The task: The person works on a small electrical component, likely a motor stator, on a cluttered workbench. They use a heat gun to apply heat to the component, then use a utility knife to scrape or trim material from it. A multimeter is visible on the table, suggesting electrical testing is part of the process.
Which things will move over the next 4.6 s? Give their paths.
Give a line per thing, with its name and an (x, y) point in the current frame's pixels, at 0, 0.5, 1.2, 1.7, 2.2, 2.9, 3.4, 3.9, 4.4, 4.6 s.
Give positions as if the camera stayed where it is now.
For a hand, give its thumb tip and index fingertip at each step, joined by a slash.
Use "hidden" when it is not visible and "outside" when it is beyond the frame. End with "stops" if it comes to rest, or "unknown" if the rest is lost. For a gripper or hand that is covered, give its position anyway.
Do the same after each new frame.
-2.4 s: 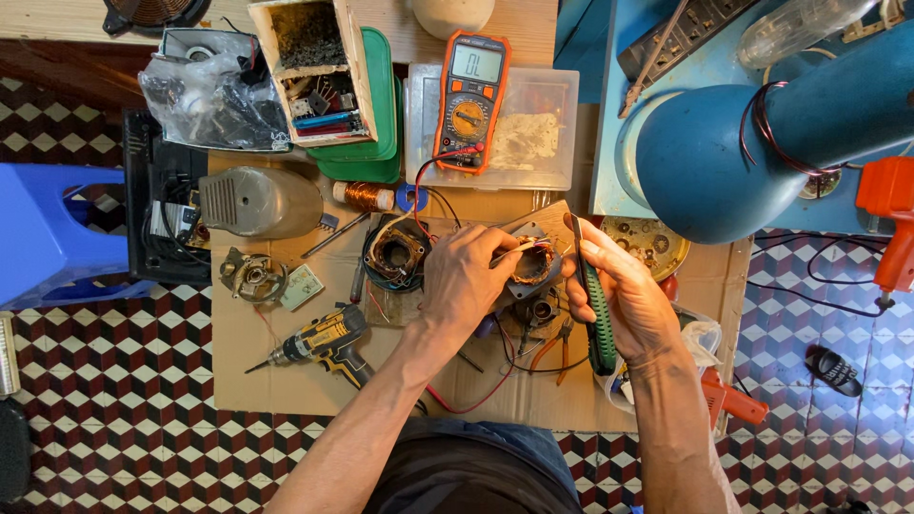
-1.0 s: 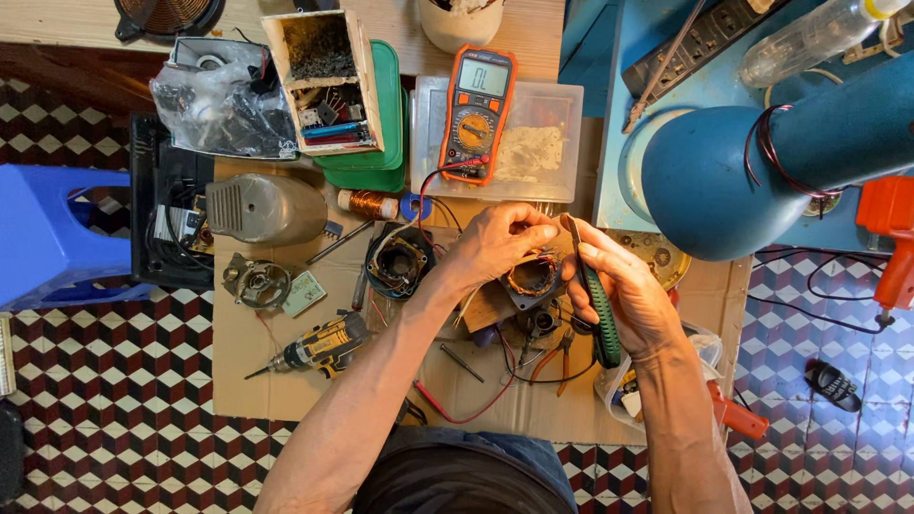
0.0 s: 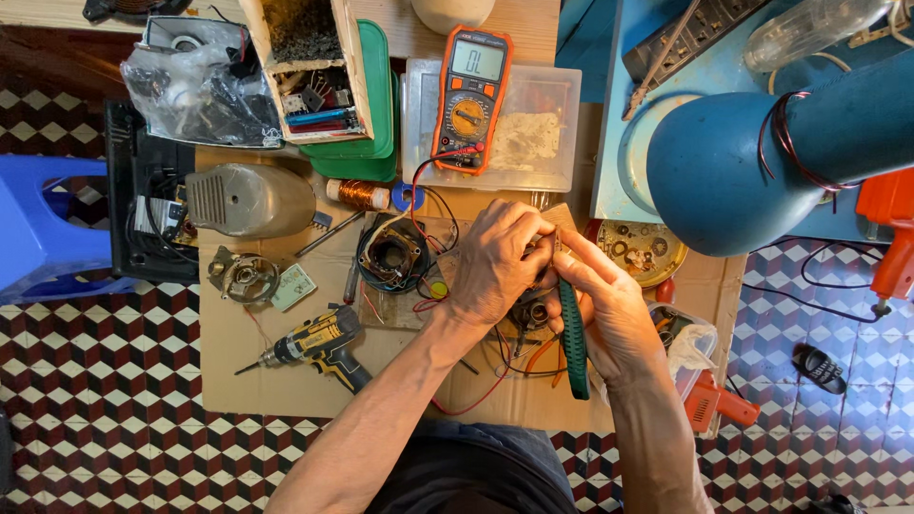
green utility knife: (571, 326) (582, 322) (586, 322) (593, 315) (595, 322) (607, 313) (605, 307) (605, 308) (574, 337) (572, 335)
right hand: (568, 258)/(558, 229) (577, 259)/(561, 229) (579, 257)/(559, 228) (585, 253)/(562, 224) (573, 259)/(564, 222) (589, 252)/(570, 220) (592, 250)/(574, 217) (595, 251)/(573, 217) (565, 267)/(554, 237) (565, 264)/(553, 234)

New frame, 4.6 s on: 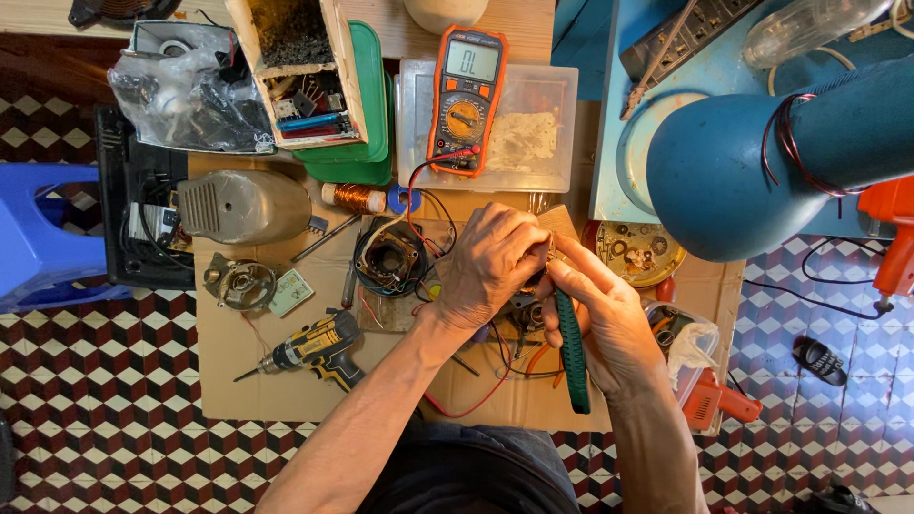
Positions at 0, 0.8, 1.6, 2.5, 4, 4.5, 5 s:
green utility knife: (570, 337) (582, 331) (580, 332) (595, 376) hidden hidden hidden
left hand: (540, 250)/(539, 235) (544, 245)/(544, 234) (541, 251)/(541, 238) (539, 229)/(533, 223) stops
right hand: (562, 266)/(550, 234) (575, 265)/(560, 235) (569, 266)/(556, 235) (604, 329)/(599, 295) (575, 221)/(567, 203) (566, 223)/(567, 219) (561, 223)/(561, 220)

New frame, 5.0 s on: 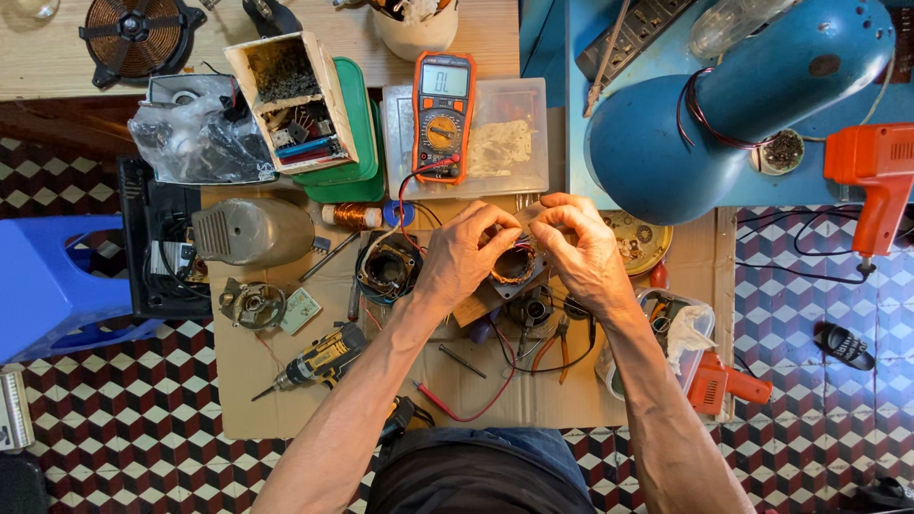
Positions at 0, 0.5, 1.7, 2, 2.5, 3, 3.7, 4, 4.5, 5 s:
thin white wire sleeve: hidden hidden (499, 255) (499, 257) (499, 253) (492, 257) (455, 264) stops
left hand: (516, 235)/(510, 226) (508, 233)/(503, 222) (517, 253)/(505, 235) (513, 260)/(499, 245) (514, 251)/(505, 240) (521, 244)/(515, 237) (522, 254)/(514, 247) stops

